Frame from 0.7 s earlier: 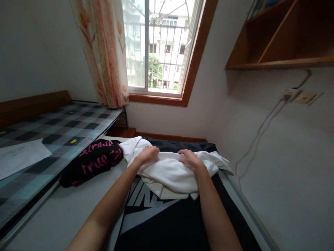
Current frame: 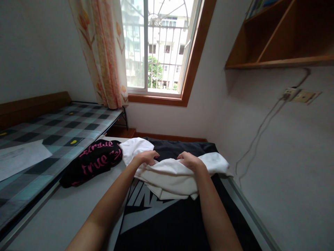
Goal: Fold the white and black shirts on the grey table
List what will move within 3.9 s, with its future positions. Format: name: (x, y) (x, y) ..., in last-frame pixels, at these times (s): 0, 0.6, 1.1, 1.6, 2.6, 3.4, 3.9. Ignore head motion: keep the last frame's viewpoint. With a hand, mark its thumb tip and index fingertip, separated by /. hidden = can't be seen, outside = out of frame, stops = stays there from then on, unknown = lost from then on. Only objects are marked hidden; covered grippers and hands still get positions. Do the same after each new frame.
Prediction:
left hand: (153, 166)/(160, 157) (153, 141)/(151, 141) (159, 159)/(153, 161) (159, 153)/(158, 149) (156, 154)/(157, 156) (150, 153)/(149, 150) (144, 177)/(143, 165)
right hand: (176, 164)/(177, 162) (194, 139)/(194, 141) (187, 155)/(186, 156) (192, 142)/(191, 142) (195, 141)/(193, 140) (194, 140)/(191, 143) (185, 164)/(186, 156)

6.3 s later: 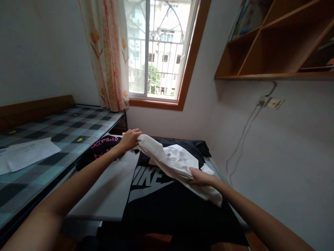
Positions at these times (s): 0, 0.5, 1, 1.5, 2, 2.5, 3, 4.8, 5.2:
white T-shirt: (173, 162) (170, 136) (182, 166) (165, 190) (166, 186) (169, 171) (163, 177) (166, 181) (166, 180)
left hand: (139, 140)/(141, 139) (137, 120)/(139, 116) (138, 124)/(142, 115) (147, 153)/(144, 155) (146, 143)/(146, 143) (148, 118)/(149, 114) (138, 140)/(137, 140) (131, 166)/(126, 166) (133, 169)/(131, 163)

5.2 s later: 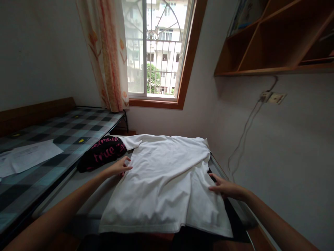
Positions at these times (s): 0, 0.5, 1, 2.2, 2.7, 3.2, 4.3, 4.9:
white T-shirt: (167, 178) (175, 182) (171, 179) stops
left hand: (133, 168)/(131, 163) (128, 181)/(133, 171) (132, 176)/(133, 172) (158, 168)/(157, 158) (160, 159)/(159, 155) (161, 160)/(160, 152) (140, 145)/(138, 141) (146, 145)/(143, 141)
right hand: (207, 185)/(204, 177) (252, 209)/(240, 198) (244, 203)/(253, 210) (184, 169)/(185, 161) (195, 157)/(195, 154) (174, 153)/(176, 148) (181, 153)/(182, 148) (181, 153)/(182, 149)

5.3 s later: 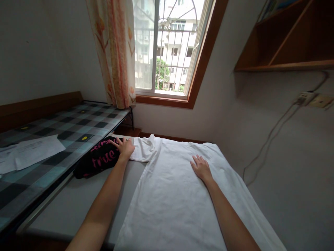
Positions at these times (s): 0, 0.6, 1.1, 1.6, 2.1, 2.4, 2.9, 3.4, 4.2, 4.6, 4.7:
left hand: (134, 145)/(132, 141) (125, 140)/(127, 138) (135, 139)/(135, 137) (150, 150)/(144, 143) (147, 148)/(139, 144) (154, 148)/(153, 144) (157, 157)/(155, 149) (152, 155)/(152, 150) stops

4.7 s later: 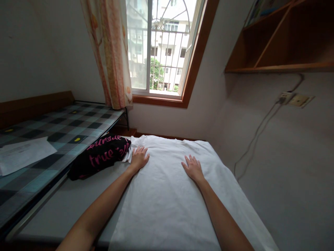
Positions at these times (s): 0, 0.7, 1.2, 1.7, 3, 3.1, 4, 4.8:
black shirt with pink lettering: (100, 156) (100, 156) (100, 156) (100, 156) (100, 156) (100, 156) (100, 156) (153, 157)

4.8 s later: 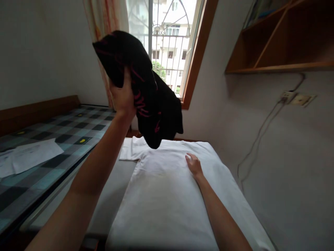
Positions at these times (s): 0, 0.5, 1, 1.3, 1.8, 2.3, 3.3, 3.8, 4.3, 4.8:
black shirt with pink lettering: (153, 157) (178, 158) (180, 160) (179, 159) (175, 159) (188, 163) (181, 178) (176, 160) (174, 188) (181, 186)
right hand: (186, 155)/(185, 153) (193, 152)/(194, 152) (189, 156)/(190, 155) (188, 156)/(189, 154) (179, 159)/(180, 153) (211, 155)/(212, 155) (196, 153)/(192, 148) (242, 131)/(243, 128) (230, 181)/(215, 168) (226, 163)/(219, 159)

